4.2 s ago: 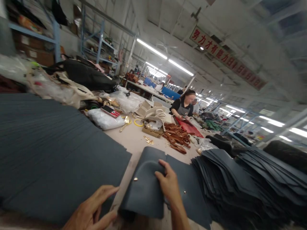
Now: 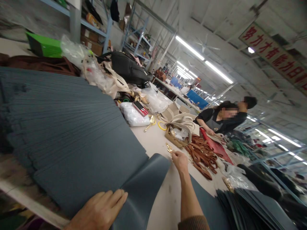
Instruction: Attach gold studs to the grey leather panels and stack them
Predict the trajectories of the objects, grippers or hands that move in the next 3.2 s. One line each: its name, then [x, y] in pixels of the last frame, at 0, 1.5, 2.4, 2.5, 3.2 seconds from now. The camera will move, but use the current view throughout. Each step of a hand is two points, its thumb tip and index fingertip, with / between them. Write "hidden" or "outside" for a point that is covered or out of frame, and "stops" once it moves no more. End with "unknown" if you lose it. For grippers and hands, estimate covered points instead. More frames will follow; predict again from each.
grey leather panel: [140, 192] [140, 194] [214, 228] [205, 218] [205, 218]
right hand: [172, 153]/[170, 155] [121, 197]/[122, 195] [238, 227]/[237, 218] [207, 224]/[205, 215] [90, 226]/[82, 219]

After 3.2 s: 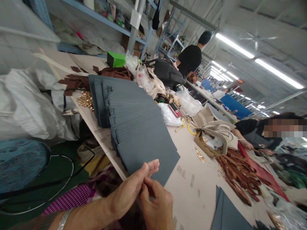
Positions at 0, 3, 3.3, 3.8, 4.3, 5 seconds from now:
grey leather panel: [151, 157] hidden hidden hidden [173, 185] [172, 187]
right hand: [146, 186]/[141, 180] [201, 165]/[197, 161] [205, 162]/[198, 160] [209, 163]/[205, 164] [163, 181]/[160, 182] [160, 180]/[161, 180]

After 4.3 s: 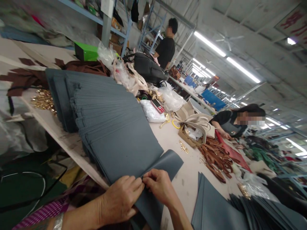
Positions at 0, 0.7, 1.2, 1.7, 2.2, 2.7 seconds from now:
grey leather panel: [156, 182] [154, 183] [168, 185] [224, 224] outside outside
small gold stud: hidden hidden [157, 184] [224, 227] outside hidden
right hand: [146, 179]/[143, 182] [143, 179]/[144, 179] [164, 180]/[170, 169] outside/[256, 216] [156, 207]/[152, 195] [127, 180]/[122, 183]

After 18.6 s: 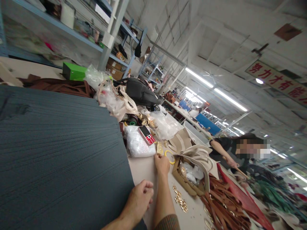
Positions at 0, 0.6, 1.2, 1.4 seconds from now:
strip of gold studs: hidden hidden [159, 191] [161, 204]
left hand: [153, 192]/[154, 189] [155, 191]/[154, 189] [163, 197]/[162, 181] [169, 206]/[169, 215]
right hand: [157, 156]/[157, 158] [158, 155]/[156, 158] [163, 181]/[160, 177] [166, 203]/[162, 195]

